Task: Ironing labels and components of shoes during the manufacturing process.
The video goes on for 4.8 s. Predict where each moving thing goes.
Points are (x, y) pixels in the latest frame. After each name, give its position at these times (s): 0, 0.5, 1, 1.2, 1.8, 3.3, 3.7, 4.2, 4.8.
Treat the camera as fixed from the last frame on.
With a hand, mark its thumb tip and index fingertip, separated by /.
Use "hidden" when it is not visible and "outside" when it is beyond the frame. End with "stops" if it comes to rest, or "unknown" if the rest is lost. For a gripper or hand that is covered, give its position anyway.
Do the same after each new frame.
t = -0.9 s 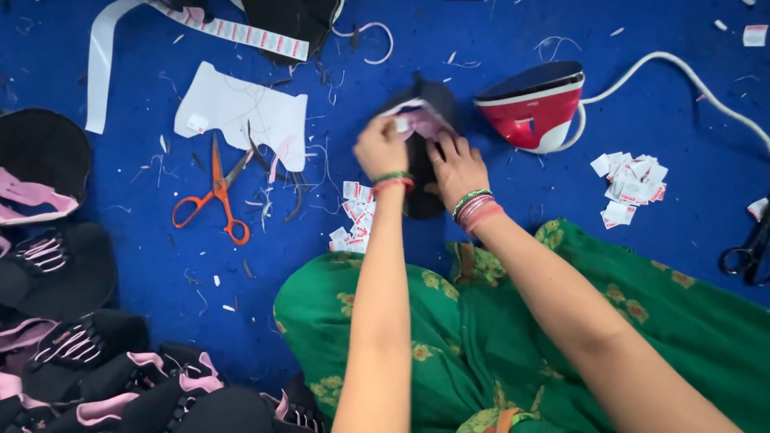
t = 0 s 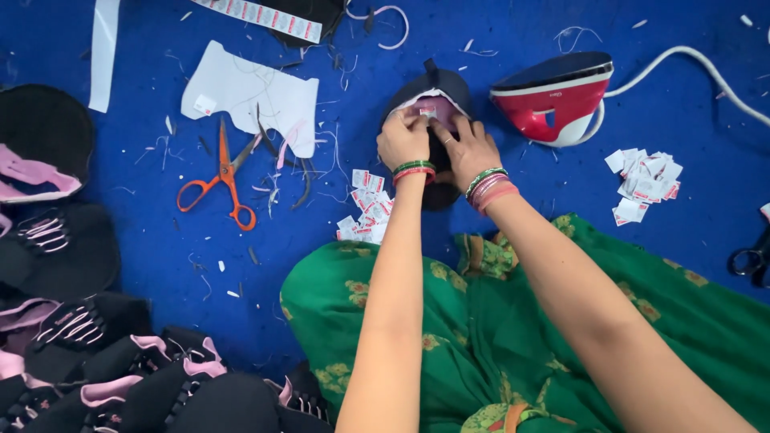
red and white clothes iron: (553, 100) (553, 100) (553, 100) (547, 75) (474, 131) (467, 141) (488, 154) (473, 145) (487, 147)
black shoe upper with pink lining: (430, 135) (432, 134) (436, 130) (438, 133) (435, 127) (440, 123) (442, 121) stops
left hand: (421, 117)/(412, 108) (422, 149)/(424, 121) (426, 144)/(424, 119) (429, 145)/(424, 121) (428, 145)/(422, 116) (428, 154)/(407, 111) stops
right hand: (439, 182)/(431, 120) (440, 177)/(431, 118) (527, 152)/(583, 136) (544, 106)/(568, 96) (443, 131)/(458, 97) (443, 128)/(456, 99) (462, 143)/(475, 108) (451, 139)/(465, 106) (459, 136)/(476, 104)

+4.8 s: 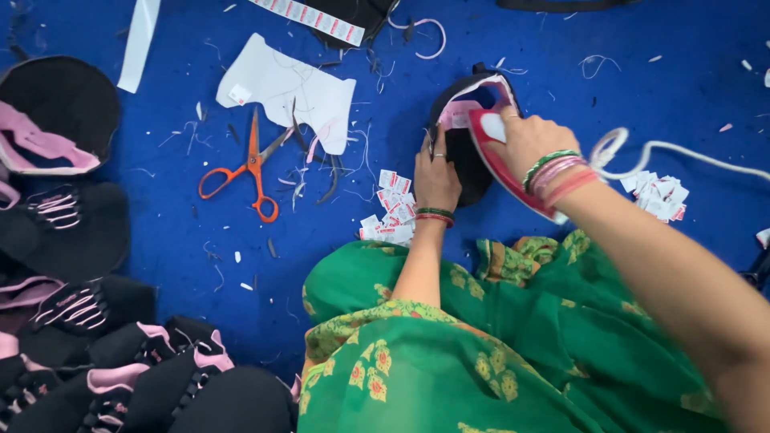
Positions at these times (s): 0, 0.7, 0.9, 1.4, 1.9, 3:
red and white clothes iron: (511, 159) (498, 162) (552, 199) (593, 71) (595, 89) hidden
black shoe upper with pink lining: (472, 137) (466, 146) (447, 162) hidden hidden hidden
left hand: (448, 164)/(438, 122) (444, 165)/(437, 119) (423, 144)/(420, 118) (590, 4)/outside (454, 416)/(494, 353) outside
right hand: (486, 146)/(504, 120) (482, 144)/(494, 120) (538, 177)/(550, 148) (596, 107)/(610, 85) (596, 133)/(615, 112) (454, 264)/(438, 256)

